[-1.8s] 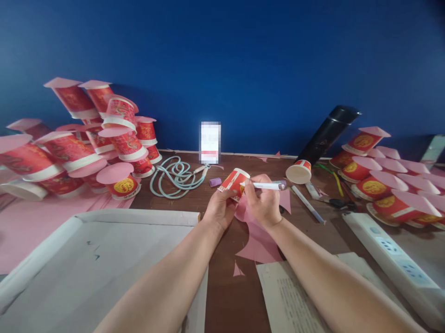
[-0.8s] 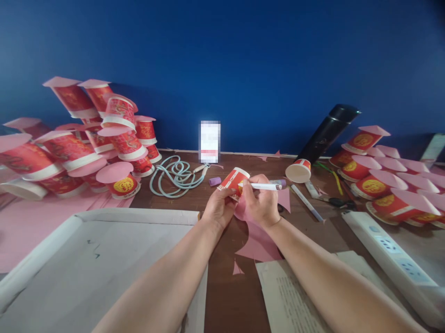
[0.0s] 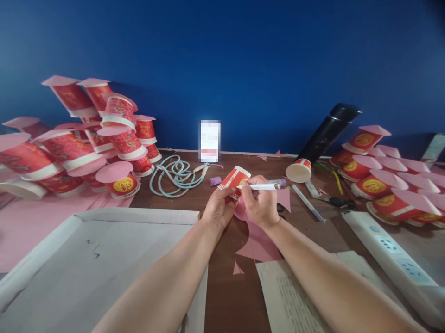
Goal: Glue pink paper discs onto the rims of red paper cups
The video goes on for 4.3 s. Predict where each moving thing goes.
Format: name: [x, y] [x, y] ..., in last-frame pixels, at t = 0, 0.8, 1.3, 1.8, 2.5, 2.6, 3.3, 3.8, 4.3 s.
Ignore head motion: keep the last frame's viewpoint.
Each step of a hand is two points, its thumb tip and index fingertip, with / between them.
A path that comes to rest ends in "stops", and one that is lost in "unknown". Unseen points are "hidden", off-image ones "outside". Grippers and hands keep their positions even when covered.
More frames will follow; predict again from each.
white marker pen: [260, 187] [265, 184] [265, 184] [263, 186] [267, 188] [267, 183] [265, 179] [263, 192] [264, 190]
right hand: [244, 183]/[246, 188] [247, 180]/[249, 186] [248, 180]/[250, 185] [246, 182]/[248, 187] [254, 177]/[252, 169] [256, 174]/[259, 162] [259, 170]/[259, 164] [250, 182]/[248, 175] [248, 183]/[248, 181]

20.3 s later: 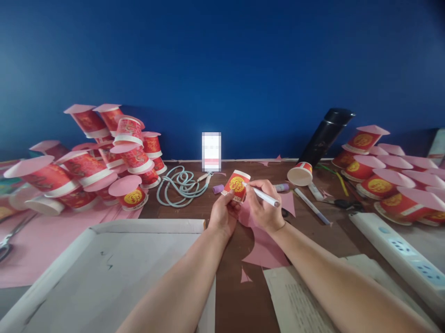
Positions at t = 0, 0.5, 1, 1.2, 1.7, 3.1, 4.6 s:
red paper cup: [236, 186] [235, 184] [242, 183] [246, 185] stops
white marker pen: [264, 195] [278, 174] [289, 212] [289, 212] [284, 212] [280, 210] [289, 205]
left hand: [234, 191]/[234, 191] [232, 190]/[230, 190] [238, 190]/[238, 191] [241, 192]/[241, 192] [244, 195]/[244, 196] [242, 194]/[243, 195] [239, 191]/[238, 192]
right hand: [249, 188]/[249, 186] [262, 167]/[257, 162] [272, 202]/[268, 189] [271, 204]/[267, 192] [267, 205]/[263, 196] [266, 205]/[262, 195] [275, 198]/[271, 189]

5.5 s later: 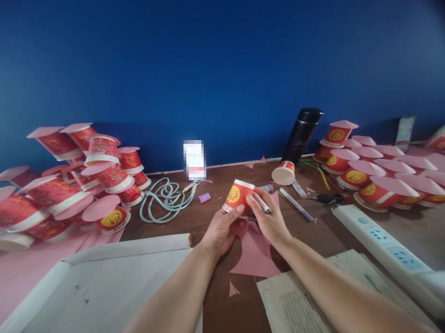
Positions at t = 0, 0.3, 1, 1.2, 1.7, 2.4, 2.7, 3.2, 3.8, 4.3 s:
red paper cup: [239, 197] [235, 195] [236, 198] [234, 197] [228, 191] [214, 190] [217, 193] [217, 194] [220, 197] [224, 197]
white marker pen: [261, 203] [269, 205] [260, 219] [260, 221] [262, 217] [262, 207] [263, 199] stops
left hand: [240, 204]/[243, 201] [229, 200]/[230, 199] [228, 201]/[228, 200] [226, 200]/[225, 200] [223, 197]/[222, 197] [209, 194]/[211, 193] [211, 195]/[214, 193] [211, 197]/[214, 196] [214, 200]/[216, 199] [216, 199]/[219, 200]
right hand: [250, 197]/[250, 190] [258, 199]/[259, 184] [246, 213]/[241, 206] [246, 213]/[241, 207] [249, 209]/[244, 201] [268, 211]/[258, 197] [270, 204]/[258, 196] [241, 215]/[244, 204] [239, 216]/[242, 200] [242, 217]/[241, 205]

